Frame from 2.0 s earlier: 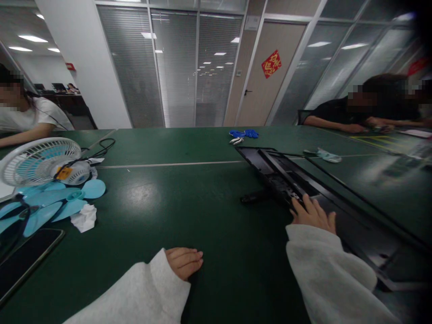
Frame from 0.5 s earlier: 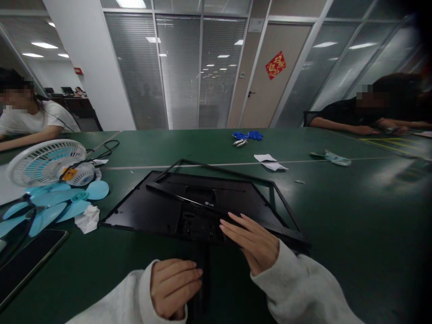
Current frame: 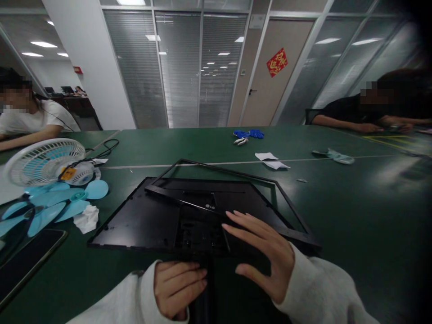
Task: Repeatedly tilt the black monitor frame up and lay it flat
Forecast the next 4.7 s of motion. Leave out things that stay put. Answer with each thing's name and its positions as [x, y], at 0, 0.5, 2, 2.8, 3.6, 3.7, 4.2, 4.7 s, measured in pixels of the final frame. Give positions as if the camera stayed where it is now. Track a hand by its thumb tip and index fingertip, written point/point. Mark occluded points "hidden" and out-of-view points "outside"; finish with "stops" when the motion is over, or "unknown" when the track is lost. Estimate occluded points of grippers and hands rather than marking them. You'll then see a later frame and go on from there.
black LG monitor bezel frame: [210, 207] [215, 208] [204, 230] [203, 230] [201, 232] [201, 234] [201, 237] [201, 238]
left hand: [195, 306]/[208, 283] [197, 296]/[208, 283] [186, 272]/[196, 244] [185, 271]/[195, 244] [186, 270]/[196, 244] stops
right hand: [241, 255]/[231, 225] [245, 230]/[246, 212] [243, 240]/[242, 224] [241, 240]/[240, 223] [240, 243]/[238, 225] [240, 244]/[237, 227] [239, 248]/[237, 231] [239, 252]/[234, 230]

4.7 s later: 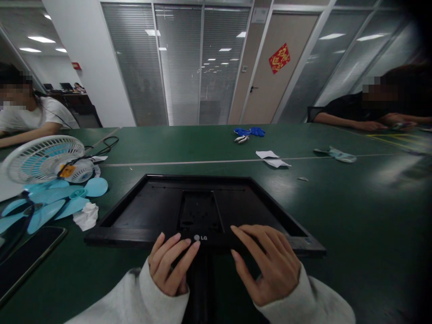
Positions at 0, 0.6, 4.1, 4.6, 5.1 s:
black LG monitor bezel frame: [200, 238] [202, 237] [204, 254] [198, 245] [201, 242]
black monitor back housing with stand: [199, 211] [199, 211] [203, 201] [195, 213] [193, 208]
left hand: [185, 268]/[198, 246] [187, 265]/[203, 246] [206, 222]/[203, 211] [220, 314]/[221, 266] [220, 295]/[231, 293]
right hand: [240, 252]/[234, 229] [228, 269]/[213, 242] [203, 253]/[199, 223] [226, 265]/[207, 236] [230, 253]/[206, 232]

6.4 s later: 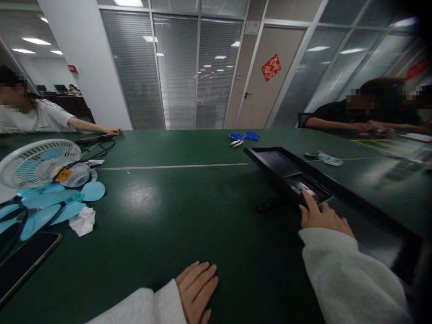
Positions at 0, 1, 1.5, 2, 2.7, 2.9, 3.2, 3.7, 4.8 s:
black LG monitor bezel frame: [307, 202] [326, 205] [344, 205] [335, 203] [325, 201] [322, 199] [312, 195] [272, 196] [203, 226]
black monitor back housing with stand: [312, 189] [325, 193] [327, 194] [327, 194] [328, 194] [326, 193] [323, 191] [280, 189] [198, 216]
left hand: [210, 310]/[218, 279] [209, 309]/[218, 279] [209, 310]/[218, 278] [208, 310]/[217, 279] [208, 308]/[218, 279] [208, 309]/[218, 279] [208, 308]/[217, 278] [212, 310]/[220, 279] [229, 323]/[233, 317]
right hand: [302, 205]/[308, 193] [336, 209]/[348, 217] [351, 212]/[366, 215] unknown

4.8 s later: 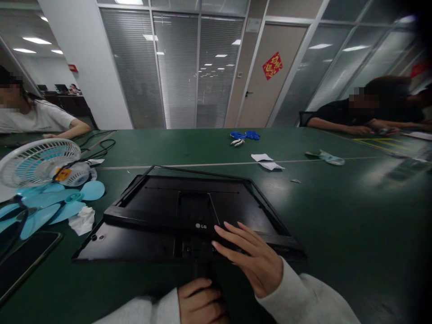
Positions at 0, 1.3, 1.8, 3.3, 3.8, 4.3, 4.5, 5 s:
black LG monitor bezel frame: [201, 226] [197, 216] [197, 227] [203, 223] [203, 220] [197, 222] [194, 226] [195, 228]
left hand: outside/[231, 320] [217, 318]/[222, 309] stops
right hand: [235, 257]/[215, 245] [220, 224]/[214, 214] [224, 228]/[215, 217] [231, 228]/[219, 215] [231, 224]/[219, 212] [224, 227]/[215, 216] [221, 230]/[212, 218] [222, 232]/[212, 220]

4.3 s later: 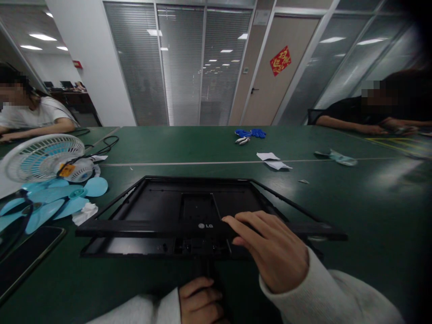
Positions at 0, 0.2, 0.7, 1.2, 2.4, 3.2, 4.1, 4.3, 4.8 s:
black LG monitor bezel frame: [206, 226] [203, 229] [204, 232] [204, 243] stops
left hand: outside/[231, 323] outside/[232, 321] outside/[232, 321] outside/[232, 322] [190, 258]/[193, 235] stops
right hand: [237, 233]/[226, 219] [233, 236]/[222, 222] [234, 237]/[223, 224] [234, 249]/[220, 237] [217, 258]/[210, 234] [211, 256]/[214, 232] stops

